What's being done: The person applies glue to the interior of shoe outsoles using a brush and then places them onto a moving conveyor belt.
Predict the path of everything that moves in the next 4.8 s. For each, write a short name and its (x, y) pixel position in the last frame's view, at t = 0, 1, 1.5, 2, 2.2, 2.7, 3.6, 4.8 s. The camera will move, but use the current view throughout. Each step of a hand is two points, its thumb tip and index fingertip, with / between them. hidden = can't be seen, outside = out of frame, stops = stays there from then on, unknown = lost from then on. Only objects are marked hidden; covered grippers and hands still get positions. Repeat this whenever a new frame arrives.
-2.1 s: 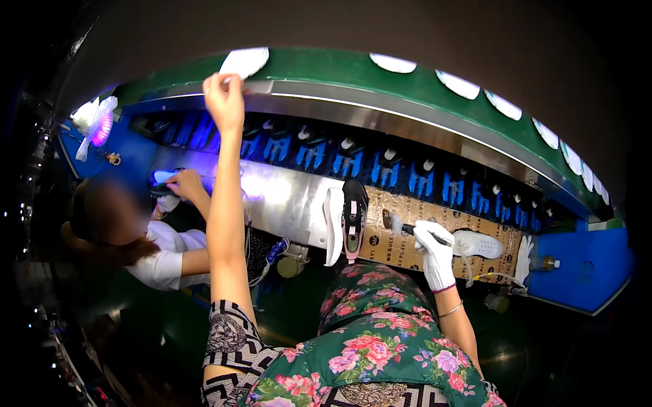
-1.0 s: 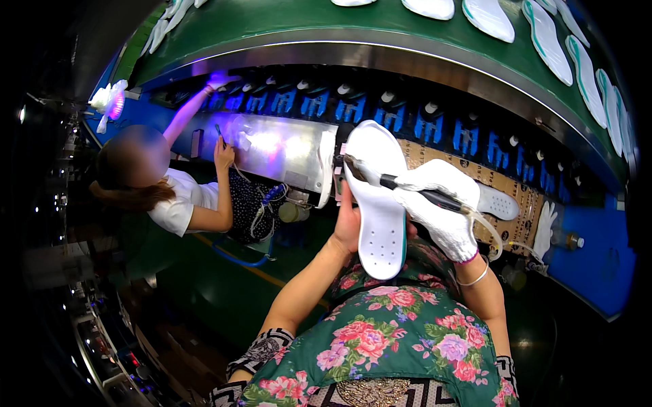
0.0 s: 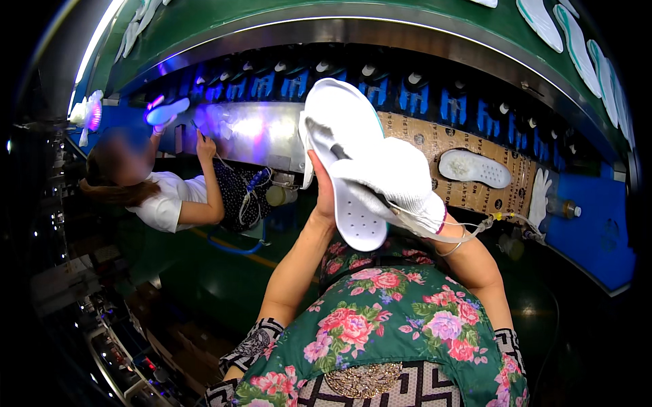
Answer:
black glue brush with feed tube: (340, 154) (332, 195) (342, 191) (341, 219) (343, 203) (343, 216) (362, 188) (384, 153)
white outsole with teal stripe: (345, 165) (305, 142) (306, 135) (335, 124) (354, 131) (375, 161) (367, 140) (358, 149)
left hand: (300, 150)/(356, 127) (263, 147)/(341, 135) (260, 134)/(336, 125) (285, 110)/(363, 112) (312, 100)/(375, 111) (390, 127)/(384, 146) (363, 101)/(377, 123) (322, 166)/(368, 135)
right hand: (354, 181)/(341, 166) (347, 220)/(336, 213) (350, 214)/(343, 210) (359, 236)/(346, 232) (364, 226)/(347, 221) (358, 231)/(345, 226) (376, 197)/(374, 187) (392, 179)/(386, 165)

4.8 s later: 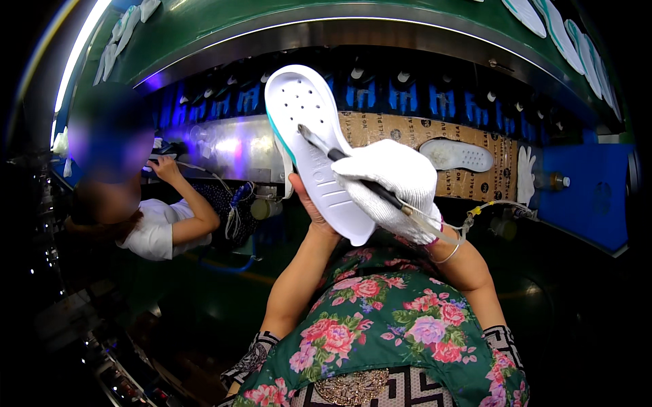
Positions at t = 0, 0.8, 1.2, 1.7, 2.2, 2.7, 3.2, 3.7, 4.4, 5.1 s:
black glue brush with feed tube: (338, 157) (329, 156) (351, 148) (334, 186) (342, 178) (337, 225) (342, 204) (341, 204) (387, 155) (397, 156)
white outsole with teal stripe: (318, 155) (336, 150) (334, 145) (323, 142) (317, 130) (327, 127) (365, 130) (344, 117) (282, 139) outside
left hand: (283, 178)/(329, 139) (314, 168)/(358, 144) (307, 160)/(352, 133) (289, 155)/(348, 123) (278, 146)/(335, 114) (268, 146)/(347, 118) (283, 116)/(364, 124) (284, 123)/(356, 113) (245, 183)/(310, 133) outside
right hand: (351, 182)/(340, 169) (345, 181)/(342, 161) (357, 185)/(352, 163) (348, 199)/(336, 183) (357, 198)/(342, 189) (352, 236)/(347, 231) (356, 224)/(348, 218) (354, 214)/(352, 204) (398, 162)/(396, 154) (406, 158)/(407, 149)

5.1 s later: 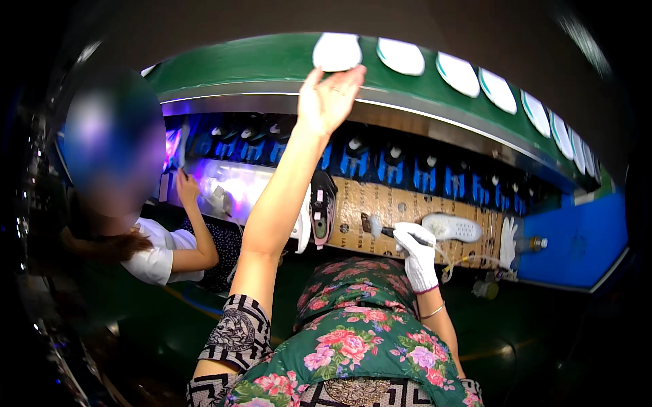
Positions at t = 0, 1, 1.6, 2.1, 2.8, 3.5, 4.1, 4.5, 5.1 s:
black glue brush with feed tube: (390, 232) (419, 229) (406, 218) (437, 222) (421, 243) (401, 246) (387, 250) (369, 280) (370, 280)
white outsole with teal stripe: hidden hidden (182, 96) (355, 246) (394, 252) (382, 245) (348, 226) (334, 211) (341, 203)
left hand: (316, 66)/(350, 68) (222, 8)/(221, 10) (178, 125)/(159, 127) (309, 189)/(320, 178) (352, 236)/(408, 217) (348, 235)/(387, 210) (307, 222)/(343, 188) (287, 207)/(365, 207) (287, 191)/(367, 190)
right hand: (398, 234)/(399, 227) (428, 230)/(429, 222) (416, 217)/(419, 210) (450, 226)/(449, 217) (427, 259)/(432, 247) (404, 265)/(402, 255) (393, 267)/(389, 263) (380, 288)/(377, 284) (379, 296)/(374, 294)

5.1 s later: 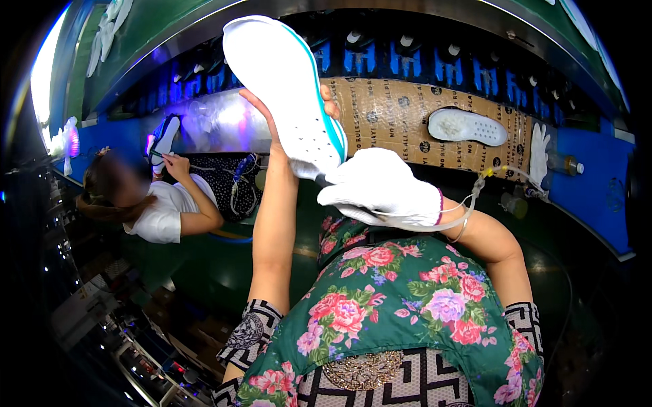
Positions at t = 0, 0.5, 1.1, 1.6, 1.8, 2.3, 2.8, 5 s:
black glue brush with feed tube: (324, 180) (330, 189) (322, 186) (329, 180) (343, 149) (370, 114) (347, 131) (331, 159)
white outsole with teal stripe: (288, 98) (322, 98) (346, 125) (335, 115) (327, 107) (353, 114) (326, 119) (295, 88)
left hand: (233, 99)/(312, 77) (267, 74)/(349, 76) (361, 84)/(353, 105) (357, 77)/(346, 96) (316, 60)/(350, 74) (335, 111)/(356, 106) (293, 146)/(340, 106) (258, 108)/(325, 68)
right hand: (342, 203)/(328, 198) (346, 208)/(332, 207) (341, 207)/(324, 202) (348, 201)/(331, 198) (357, 157)/(355, 147) (377, 123)/(372, 111) (361, 149)/(349, 141) (352, 175)/(339, 162)

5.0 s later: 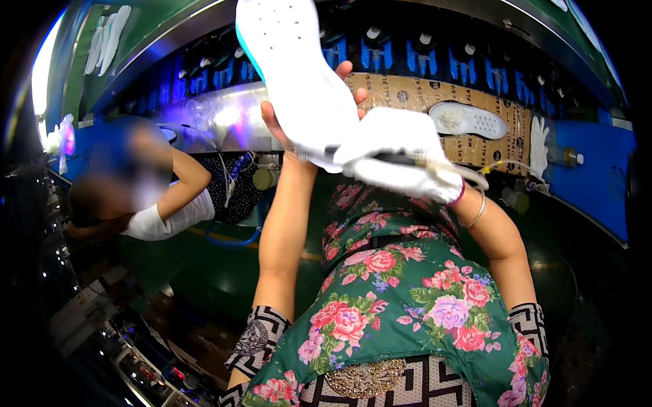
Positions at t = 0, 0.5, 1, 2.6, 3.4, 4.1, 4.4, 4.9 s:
black glue brush with feed tube: (334, 155) (333, 168) (331, 187) (386, 119) (385, 115) (368, 135) (394, 134) (399, 84)
white outsole with teal stripe: (297, 79) (313, 71) (350, 73) outside stops
white outsole with teal stripe: hidden hidden hidden hidden (91, 65) (349, 164) (366, 156) (382, 140)
left hand: (254, 100)/(325, 56) (242, 85)/(350, 77) (262, 67)/(351, 60) outside (98, 62)/(93, 73) (301, 106)/(330, 93) (306, 136)/(395, 133) (326, 134)/(386, 100)
right hand: (357, 171)/(343, 157) (355, 190)/(338, 186) (352, 200)/(334, 194) (397, 124)/(397, 116) (397, 115)/(396, 106) (387, 153)/(384, 133) (413, 156)/(414, 140) (409, 121)/(402, 105)

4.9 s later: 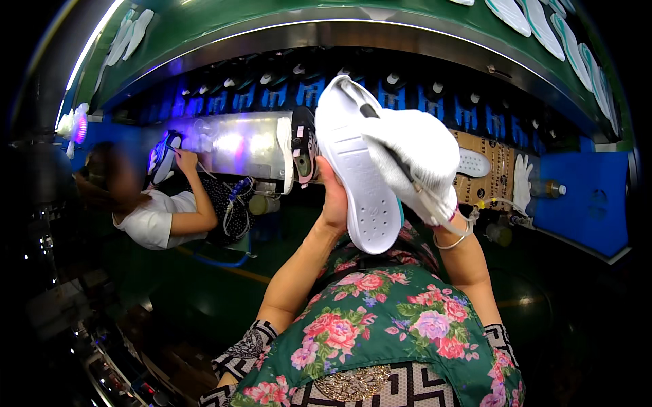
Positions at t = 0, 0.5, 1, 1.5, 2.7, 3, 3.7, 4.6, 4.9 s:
black glue brush with feed tube: (369, 113) (329, 161) (338, 147) (314, 190) (319, 192) (321, 187) (318, 199) (343, 160) (335, 150)
white outsole with teal stripe: (360, 165) (336, 166) (317, 153) (289, 133) (328, 128) (343, 140) (333, 139) (330, 154) (323, 155)
left hand: (313, 153)/(367, 134) (291, 148)/(343, 132) (268, 145)/(319, 117) (246, 137)/(330, 134) (281, 92)/(349, 104) (327, 96)/(356, 118) (334, 98)/(341, 121) (275, 154)/(318, 132) (281, 170)/(328, 137)
right hand: (377, 144)/(369, 128) (347, 185)/(333, 176) (349, 177)/(337, 162) (327, 210)/(319, 206) (335, 214)/(322, 208) (333, 207)/(324, 199) (329, 213)/(323, 207) (353, 174)/(348, 161) (350, 171)/(340, 158)

